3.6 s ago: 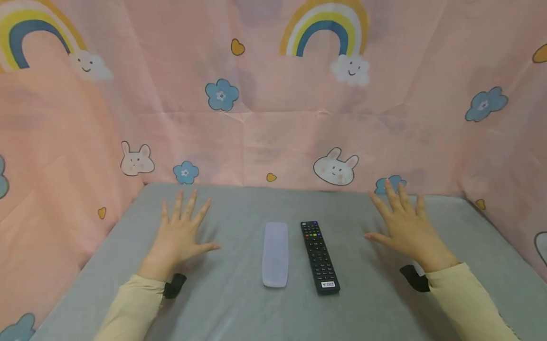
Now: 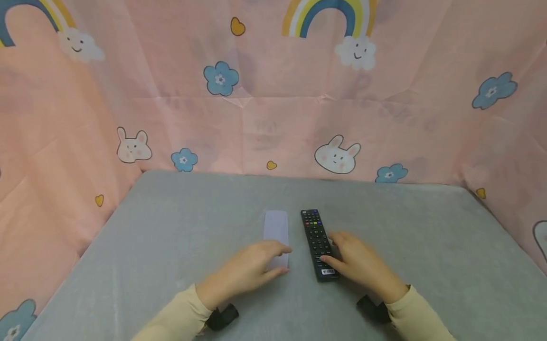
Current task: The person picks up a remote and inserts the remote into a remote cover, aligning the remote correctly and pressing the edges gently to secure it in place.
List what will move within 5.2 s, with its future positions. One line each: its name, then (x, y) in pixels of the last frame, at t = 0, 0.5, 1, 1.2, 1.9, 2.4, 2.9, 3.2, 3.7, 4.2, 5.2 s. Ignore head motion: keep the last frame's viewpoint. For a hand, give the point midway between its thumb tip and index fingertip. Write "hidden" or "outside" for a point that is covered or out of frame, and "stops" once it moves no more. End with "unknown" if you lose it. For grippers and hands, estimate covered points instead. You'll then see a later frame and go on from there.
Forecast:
black remote control: (319, 243) (319, 243) (319, 243) (319, 243) (321, 231) (324, 229) stops
left hand: (296, 259) (326, 260) (326, 265) (326, 263) (325, 255) (325, 252) (328, 247) (333, 250) stops

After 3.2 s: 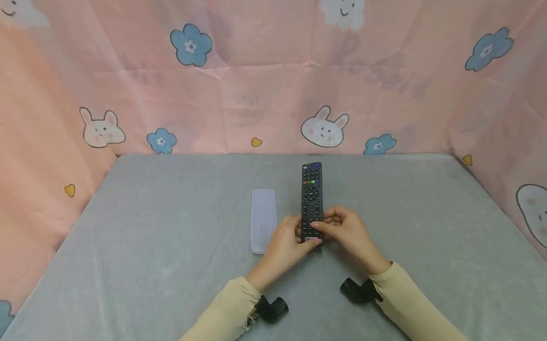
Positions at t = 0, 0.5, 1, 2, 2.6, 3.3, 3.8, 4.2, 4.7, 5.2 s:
black remote control: (312, 204) (311, 202) (312, 200) (312, 204) (314, 212) (313, 219) stops
left hand: (321, 229) (321, 227) (325, 231) (323, 230) (319, 236) stops
right hand: (324, 221) (322, 217) (323, 216) (326, 220) (329, 225) (328, 230) stops

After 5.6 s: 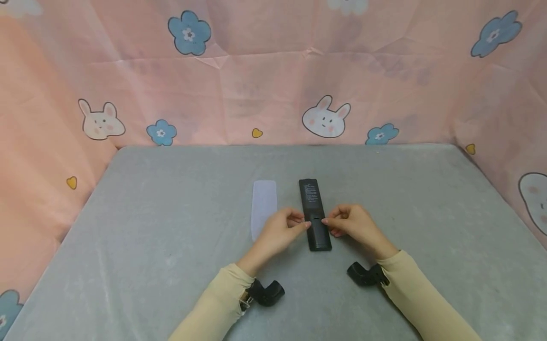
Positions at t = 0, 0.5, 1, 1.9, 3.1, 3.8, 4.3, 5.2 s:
left hand: (314, 220) (291, 206) (268, 200) (260, 219) (266, 214) (274, 218) (273, 216) (269, 206)
right hand: (332, 221) (330, 221) (314, 220) (286, 223) (285, 216) (280, 218) (277, 220) (287, 210)

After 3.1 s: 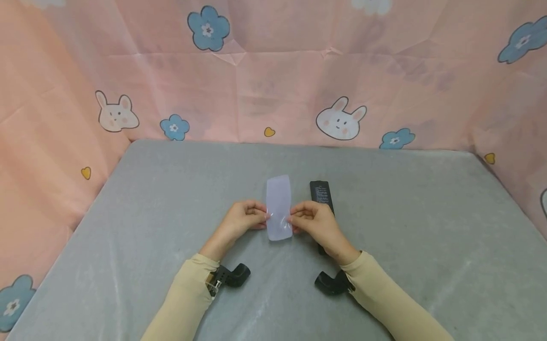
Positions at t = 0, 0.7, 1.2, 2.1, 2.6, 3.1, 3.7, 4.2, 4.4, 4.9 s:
right hand: (296, 218) (291, 220) (289, 221) (298, 212) (301, 212) (301, 213) (299, 219) (300, 219) (299, 218) (314, 209)

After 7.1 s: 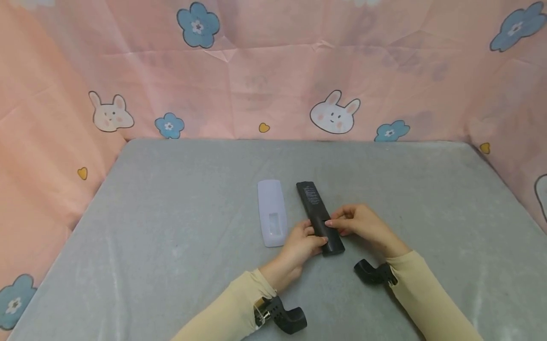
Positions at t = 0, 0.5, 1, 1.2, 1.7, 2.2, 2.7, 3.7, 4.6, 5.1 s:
black remote control: (320, 218) (317, 213) (312, 200) (311, 200) (314, 203) (312, 205) (312, 206) (310, 207) (305, 208) (302, 207)
translucent lavender remote cover: (273, 212) (273, 212) (273, 212) (273, 212) (273, 212) (273, 212) (273, 212) (274, 208) (260, 181) (257, 179)
left hand: (329, 229) (326, 226) (322, 215) (322, 215) (318, 215) (268, 187) (266, 192) (277, 202) (265, 182) (265, 181)
right hand: (335, 221) (332, 220) (325, 208) (324, 208) (321, 209) (320, 211) (320, 212) (319, 213) (317, 218) (318, 219)

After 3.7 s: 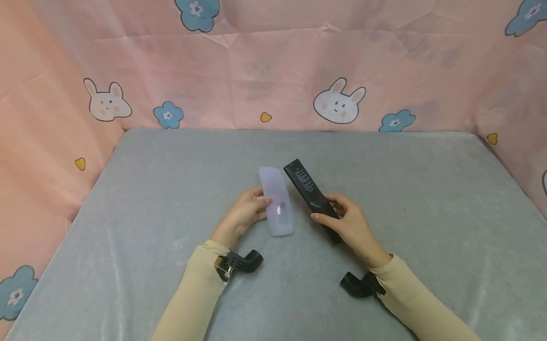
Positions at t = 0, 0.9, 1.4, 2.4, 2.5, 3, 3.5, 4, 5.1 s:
black remote control: (314, 200) (308, 200) (305, 200) (302, 205) (302, 205) (301, 210) (301, 214) (297, 214) (303, 205)
translucent lavender remote cover: (277, 201) (262, 173) (259, 171) (263, 173) (264, 174) (269, 178) (270, 182) (269, 182) (267, 176)
left hand: (280, 194) (267, 174) (268, 173) (272, 175) (274, 176) stops
right hand: (322, 206) (320, 211) (322, 212) (318, 216) (318, 216) (317, 219) (316, 223) (313, 223) (314, 216)

